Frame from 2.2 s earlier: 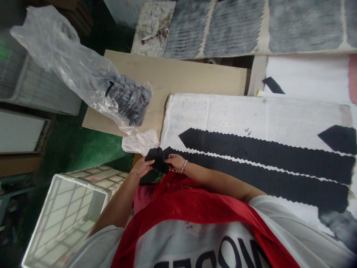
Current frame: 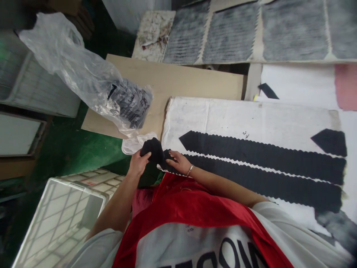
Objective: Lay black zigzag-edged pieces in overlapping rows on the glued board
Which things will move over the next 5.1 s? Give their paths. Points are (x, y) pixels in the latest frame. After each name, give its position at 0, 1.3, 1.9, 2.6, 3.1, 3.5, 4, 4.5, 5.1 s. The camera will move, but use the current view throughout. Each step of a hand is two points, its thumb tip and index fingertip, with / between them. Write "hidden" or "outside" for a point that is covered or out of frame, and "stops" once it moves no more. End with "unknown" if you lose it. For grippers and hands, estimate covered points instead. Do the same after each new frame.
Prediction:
stack of black fabric pieces: (152, 150) (179, 135) stops
left hand: (152, 152)/(150, 148) (179, 138)/(178, 134) (178, 137)/(178, 133) (177, 136)/(178, 132) (176, 136)/(176, 132) stops
right hand: (166, 160)/(166, 153) (199, 145)/(195, 139) (194, 147)/(189, 142) (192, 147)/(187, 142) (192, 145)/(186, 141) (191, 146)/(185, 141) (190, 144)/(185, 141) stops

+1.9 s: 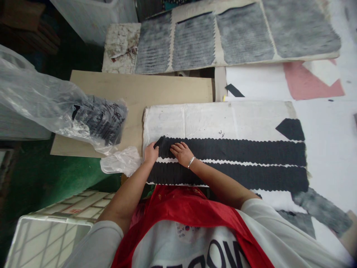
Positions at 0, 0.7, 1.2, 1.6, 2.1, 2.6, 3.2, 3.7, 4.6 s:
right hand: (174, 154)/(169, 150) (173, 154)/(168, 150) (172, 153)/(167, 149) (172, 153)/(165, 149) (170, 152)/(166, 149) stops

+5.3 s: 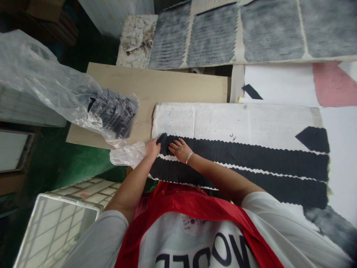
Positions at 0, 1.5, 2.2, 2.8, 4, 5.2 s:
stack of black fabric pieces: (162, 141) (162, 141) (158, 139) (163, 143) (150, 143) (159, 147)
left hand: (159, 143)/(159, 140) (159, 143)/(158, 139) (156, 141)/(155, 137) (159, 144)/(161, 141) (148, 144)/(147, 141) (157, 149)/(159, 146)
right hand: (173, 152)/(169, 148) (170, 147)/(167, 144) (171, 147)/(168, 143) (171, 147)/(168, 144) (172, 142)/(169, 139) (165, 135)/(163, 132)

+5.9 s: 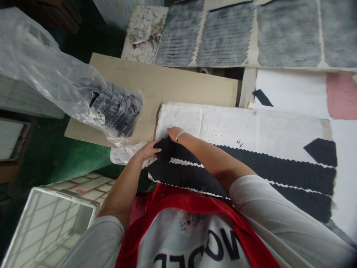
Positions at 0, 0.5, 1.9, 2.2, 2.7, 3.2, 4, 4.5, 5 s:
stack of black fabric pieces: (163, 148) (154, 141) (161, 140) (162, 141) (158, 141) (170, 148) (169, 154) (163, 150) (160, 145)
left hand: (163, 150)/(164, 144) (157, 145)/(159, 139) (158, 142)/(159, 138) (159, 142)/(159, 138) (159, 144)/(158, 139) (170, 145)/(171, 145) (170, 157)/(170, 153) unknown
right hand: (171, 136)/(169, 134) (169, 132)/(167, 144) (177, 142)/(175, 142) (172, 149)/(168, 146) (171, 142)/(169, 141) (176, 148)/(174, 148) (173, 155)/(179, 155) (166, 153)/(172, 152) (169, 155)/(164, 148)

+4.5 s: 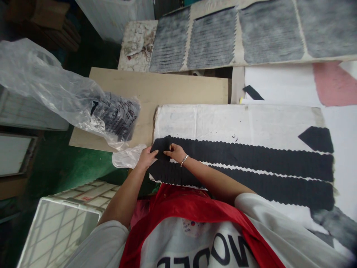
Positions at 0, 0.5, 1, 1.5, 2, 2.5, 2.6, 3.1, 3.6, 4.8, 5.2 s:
stack of black fabric pieces: (161, 150) (158, 146) (158, 145) (159, 145) (158, 145) (158, 145) (158, 145) (158, 145) (158, 145) (157, 145) (151, 143)
right hand: (164, 152)/(170, 151) (167, 154)/(163, 148) (168, 151)/(164, 147) (169, 144)/(168, 141) (167, 137)/(168, 136) (167, 136)/(168, 136) (166, 137)/(168, 135) (165, 137)/(167, 136) (167, 144)/(166, 144) (166, 146)/(162, 144) (164, 146)/(162, 146)

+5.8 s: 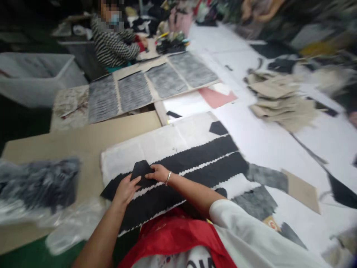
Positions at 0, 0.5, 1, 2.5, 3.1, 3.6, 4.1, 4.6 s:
stack of black fabric pieces: (142, 173) (213, 161) (216, 135) (212, 129) (210, 130) stops
left hand: (144, 176)/(144, 171) (212, 163)/(208, 159) (217, 137)/(215, 134) (209, 132)/(208, 130) (208, 132)/(207, 131) stops
right hand: (144, 178)/(149, 175) (215, 163)/(223, 162) (220, 136)/(223, 138) (222, 130)/(221, 131) (221, 131)/(220, 131) (219, 130)/(219, 130) stops

